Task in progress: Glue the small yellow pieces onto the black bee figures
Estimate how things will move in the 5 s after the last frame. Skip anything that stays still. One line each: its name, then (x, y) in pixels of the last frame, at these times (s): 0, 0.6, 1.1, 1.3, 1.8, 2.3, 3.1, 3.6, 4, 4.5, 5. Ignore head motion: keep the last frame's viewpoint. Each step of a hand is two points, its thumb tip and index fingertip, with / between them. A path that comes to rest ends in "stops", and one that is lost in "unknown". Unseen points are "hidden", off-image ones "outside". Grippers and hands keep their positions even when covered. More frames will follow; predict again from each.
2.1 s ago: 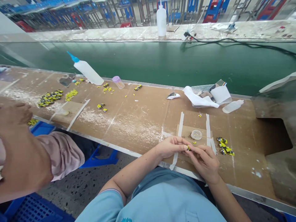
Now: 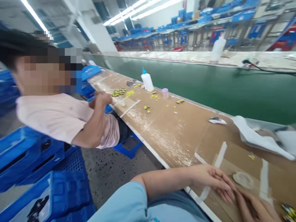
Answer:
black and yellow bee figure: (146, 108) (146, 108) hidden hidden hidden (224, 168) (223, 171) (225, 173) (223, 170) (223, 171) (224, 173)
left hand: (233, 189)/(232, 191) (157, 113)/(157, 107) (157, 117)/(161, 115) (177, 136)/(183, 137) (209, 161)/(214, 166) (225, 167)/(223, 166) (224, 170)/(223, 169) (225, 174)/(225, 170) (224, 171)/(225, 168) (224, 171)/(224, 169) (224, 174)/(223, 170)

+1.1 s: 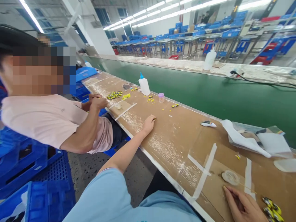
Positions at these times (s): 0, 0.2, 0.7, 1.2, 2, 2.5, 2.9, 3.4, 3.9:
left hand: (153, 120)/(157, 119) (172, 139)/(177, 139) (201, 162)/(206, 167) (215, 167)/(214, 166) (214, 169)/(214, 169) (215, 173)/(216, 170) (215, 171)/(215, 168) (215, 171)/(215, 169) (214, 173)/(214, 170)

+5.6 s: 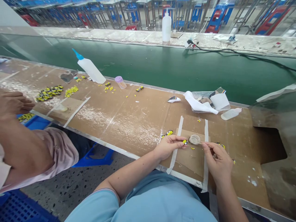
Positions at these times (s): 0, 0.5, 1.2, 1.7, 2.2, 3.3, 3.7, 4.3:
thin glue applicator stick: (200, 142) (194, 145) (195, 146) (201, 142) (196, 145) (195, 145) (203, 142) hidden
right hand: (205, 145)/(202, 145) (203, 148)/(200, 149) (205, 149)/(202, 150) (206, 145)/(205, 145) (208, 148)/(205, 149) (205, 148)/(202, 149) (212, 145)/(209, 147) (194, 151)/(193, 150)

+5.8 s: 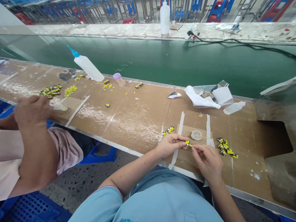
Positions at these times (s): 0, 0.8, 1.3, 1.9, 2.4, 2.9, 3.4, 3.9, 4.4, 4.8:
black and yellow bee figure: (188, 143) (189, 146) (188, 144) (188, 146) (188, 144) (188, 143) (188, 145) (189, 147) (189, 148) (216, 147)
left hand: (189, 144)/(189, 141) (191, 148)/(191, 146) (190, 146)/(190, 144) (190, 148)/(188, 145) (190, 145)/(189, 143) (190, 144)/(189, 143) (189, 146)/(189, 144) (189, 146)/(189, 147) (190, 145)/(189, 147) (174, 132)/(174, 128)
right hand: (194, 148)/(193, 148) (192, 149)/(191, 150) (193, 149)/(190, 147) (193, 150)/(190, 148) (192, 149)/(188, 143) (192, 149)/(188, 143) (189, 149)/(187, 145) (189, 149)/(188, 145) (188, 150)/(188, 146) (214, 147)/(216, 145)

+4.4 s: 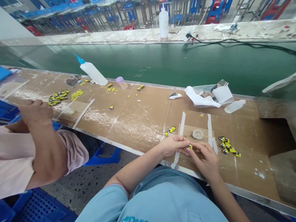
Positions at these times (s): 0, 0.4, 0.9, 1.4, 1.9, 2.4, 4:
black and yellow bee figure: (191, 147) (218, 146) hidden hidden hidden hidden hidden
black and yellow bee figure: (172, 129) (172, 129) (177, 126) (187, 135) stops
thin glue applicator stick: hidden hidden (203, 136) (203, 136) (198, 139) stops
left hand: (192, 144)/(191, 146) (175, 131)/(176, 128) (176, 128)/(182, 126) (189, 138)/(188, 134) stops
right hand: (190, 148)/(190, 145) (216, 146)/(219, 144) (207, 139)/(206, 135) (208, 138)/(206, 139) (208, 140)/(205, 141) (205, 141)/(203, 142) (209, 141)/(206, 142)

